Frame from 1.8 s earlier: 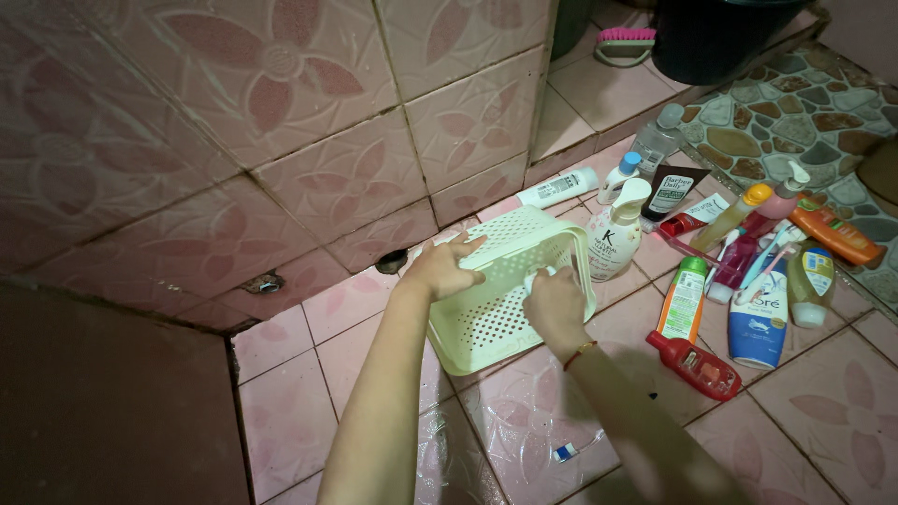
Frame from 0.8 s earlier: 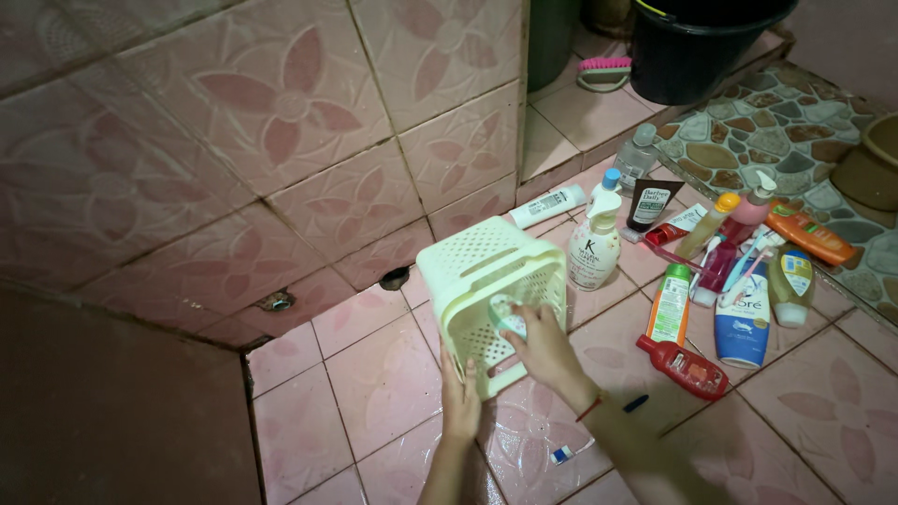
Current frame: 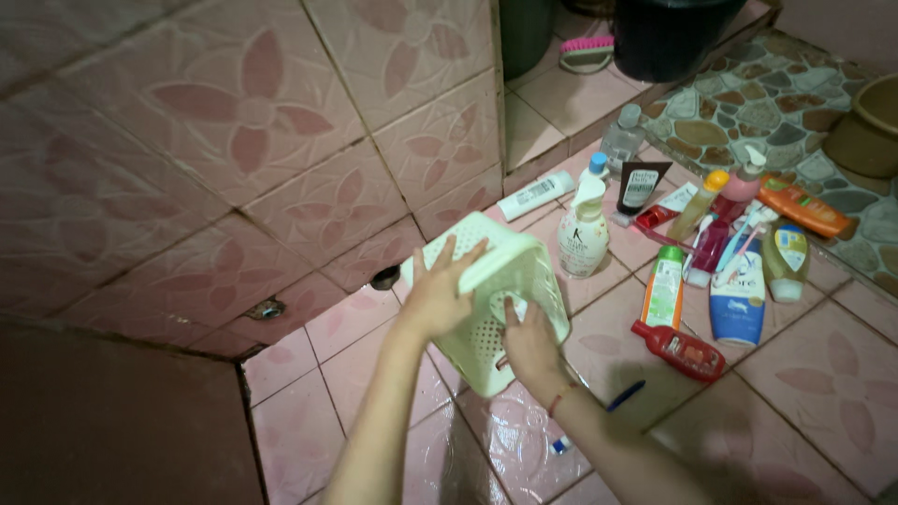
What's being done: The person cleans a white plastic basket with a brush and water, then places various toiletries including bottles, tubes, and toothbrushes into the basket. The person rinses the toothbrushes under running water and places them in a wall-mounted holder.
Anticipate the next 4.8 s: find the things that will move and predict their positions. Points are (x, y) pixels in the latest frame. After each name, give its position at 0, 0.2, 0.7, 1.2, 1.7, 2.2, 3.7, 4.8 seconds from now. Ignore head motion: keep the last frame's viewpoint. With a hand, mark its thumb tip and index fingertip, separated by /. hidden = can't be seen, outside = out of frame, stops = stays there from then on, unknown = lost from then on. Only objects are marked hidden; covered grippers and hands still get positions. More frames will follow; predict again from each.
white perforated plastic basket: (485, 300) (486, 299) (480, 304) (481, 304) (481, 299) (508, 325) (514, 327) (514, 320)
mint green scrub brush: (509, 307) (475, 330) (488, 325) (487, 321) (513, 330) (538, 315) hidden (536, 404)
left hand: (472, 296)/(490, 240) (455, 285)/(478, 232) (442, 289)/(473, 233) (445, 290)/(478, 237) (449, 300)/(465, 251) (469, 375)/(435, 345) (454, 391)/(483, 317) (462, 385)/(450, 320)
right hand: (503, 333)/(510, 298) (478, 354)/(477, 319) (492, 351)/(487, 321) (500, 343)/(485, 324) (516, 336)/(518, 316) (534, 337)/(534, 314) (521, 347)/(515, 333) (550, 415)/(527, 379)

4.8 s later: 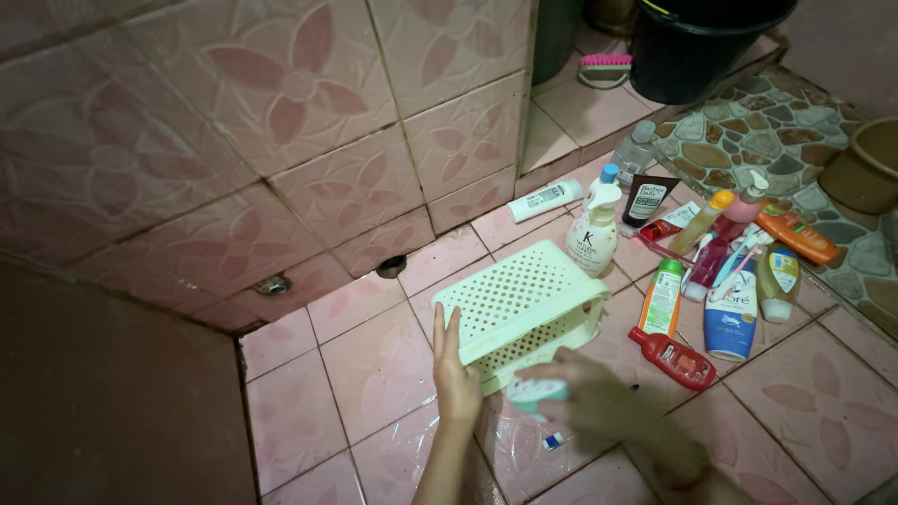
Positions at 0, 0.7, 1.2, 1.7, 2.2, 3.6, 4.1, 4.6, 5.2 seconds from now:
white perforated plastic basket: (519, 311) (528, 299) (526, 308) (524, 318) (523, 319) (479, 303) (458, 362) (490, 369) (515, 343)
mint green scrub brush: (536, 394) (502, 354) (575, 286) (571, 275) (530, 253) (607, 277) (590, 287) (540, 314) (685, 239)
left hand: (462, 372)/(456, 307) (480, 355)/(455, 306) (477, 378)/(460, 306) (476, 367)/(478, 319) (476, 375)/(493, 336) (423, 364)/(434, 342) (405, 414)/(421, 383) (444, 410)/(451, 404) (483, 375)/(454, 373)
right hand: (549, 406)/(528, 370) (503, 370)/(494, 321) (544, 310)/(551, 273) (563, 293)/(580, 262) (509, 281)/(521, 239) (612, 274)/(611, 249) (596, 280)/(594, 253) (532, 326)/(552, 290) (702, 215)/(694, 216)

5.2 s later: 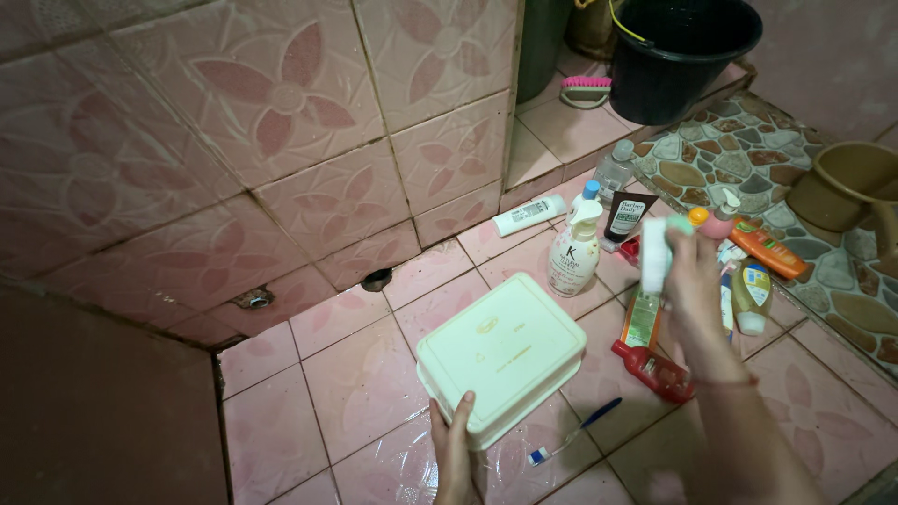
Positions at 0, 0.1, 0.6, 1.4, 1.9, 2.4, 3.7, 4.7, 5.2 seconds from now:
white perforated plastic basket: (501, 358) (507, 349) (510, 340) (511, 332) (500, 367) (464, 389) (481, 349) (486, 341) (491, 336)
mint green scrub brush: (662, 251) (662, 219) (605, 213) (611, 225) (637, 309) (596, 294) (552, 280) (491, 314) (472, 327)
left hand: (469, 391)/(440, 390) (476, 385)/(439, 379) (486, 376)/(444, 368) (486, 373)/(448, 364) (462, 403)/(433, 384) (411, 448)/(414, 412) (449, 392)/(393, 352) (500, 396)/(452, 346) (508, 402)/(449, 349)
right hand: (678, 228)/(670, 229) (649, 199)/(678, 197) (576, 212)/(622, 199) (605, 204)/(624, 210) (656, 287)/(634, 295) (620, 267)/(596, 268) (563, 255)/(541, 268) (478, 325)/(491, 289) (462, 335)/(468, 297)

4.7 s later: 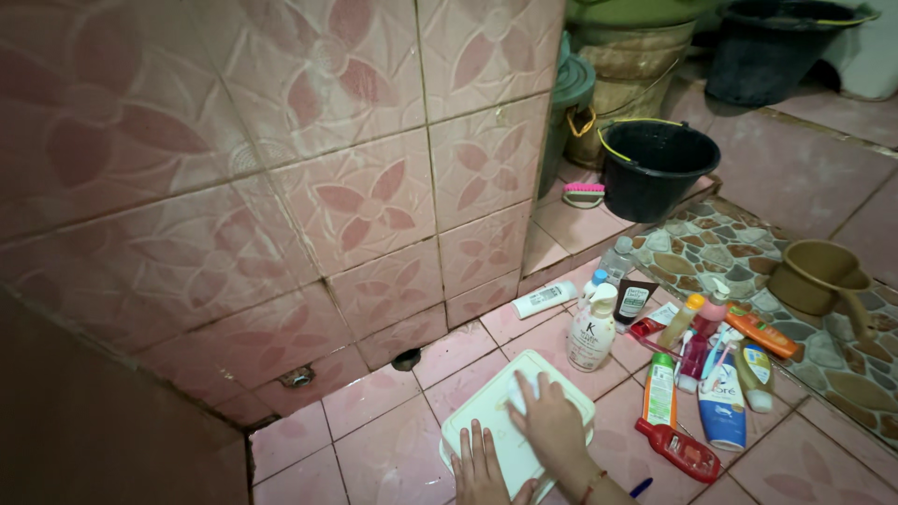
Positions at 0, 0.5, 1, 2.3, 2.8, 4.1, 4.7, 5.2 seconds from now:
white perforated plastic basket: (515, 425) (522, 419) (514, 425) (517, 428) (529, 413) (527, 423) stops
mint green scrub brush: (523, 396) (505, 407) (566, 388) (557, 372) (455, 412) (519, 348) (528, 349) (480, 448)
left hand: (531, 486)/(481, 430) (542, 491)/(481, 432) (541, 483)/(481, 427) (541, 496)/(502, 435) (540, 493)/(523, 455) (539, 494)/(522, 442) (537, 488)/(521, 439) (529, 502)/(461, 425)
right hand: (511, 406)/(522, 370) (496, 416)/(501, 378) (551, 408)/(564, 376) (536, 392)/(553, 358) (460, 425)/(456, 386) (510, 368)/(520, 335) (511, 369)/(524, 337) (472, 443)/(472, 401)

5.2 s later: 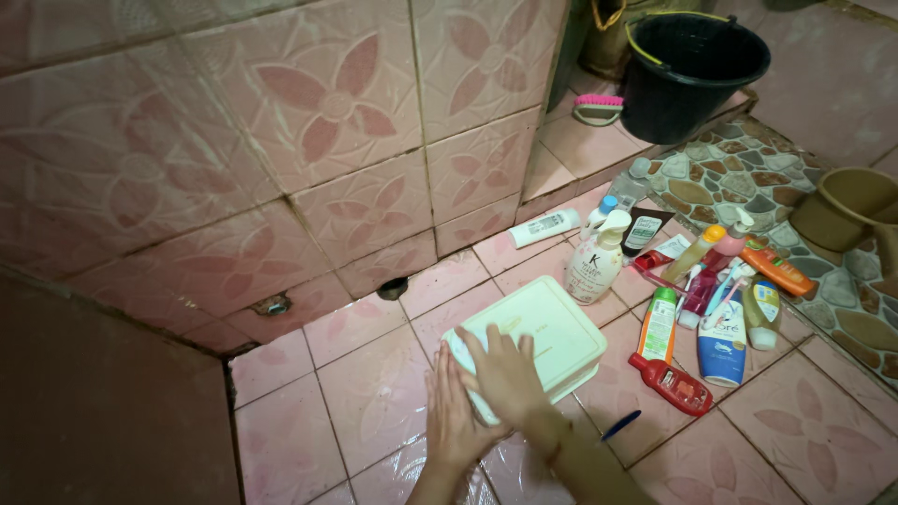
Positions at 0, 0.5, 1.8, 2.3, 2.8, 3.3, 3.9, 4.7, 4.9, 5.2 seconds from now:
white perforated plastic basket: (525, 346) (530, 345) (521, 341) (522, 346) (541, 361) stops
mint green scrub brush: (470, 373) (540, 342) (553, 323) (543, 339) (573, 355) stops
left hand: (517, 422)/(450, 350) (512, 422)/(465, 347) (467, 358)/(462, 346) (475, 358)/(467, 344) (483, 346)/(461, 313) (472, 13)/outside outside outside outside outside
right hand: (462, 368)/(463, 326) (520, 359)/(531, 317) (527, 336)/(548, 301) (523, 343)/(544, 309) (596, 162)/(601, 181) unknown

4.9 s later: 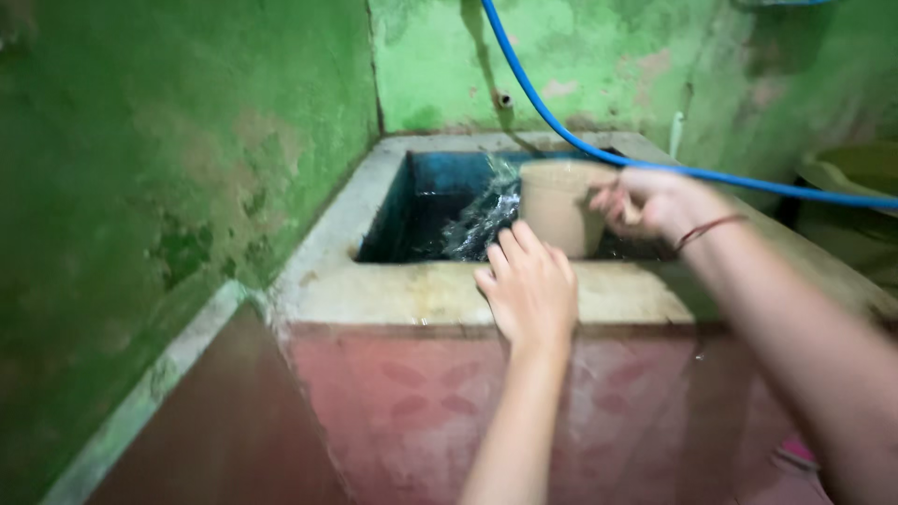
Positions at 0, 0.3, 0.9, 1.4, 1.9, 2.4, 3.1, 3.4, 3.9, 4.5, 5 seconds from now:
beige plastic water dipper: (567, 206) (776, 184) outside outside outside outside outside outside outside outside outside
left hand: (546, 244)/(525, 239) (593, 219)/(561, 201) outside outside outside outside outside outside outside outside outside
right hand: (610, 196)/(595, 185) (837, 152)/(809, 179) outside outside outside outside outside outside outside outside outside

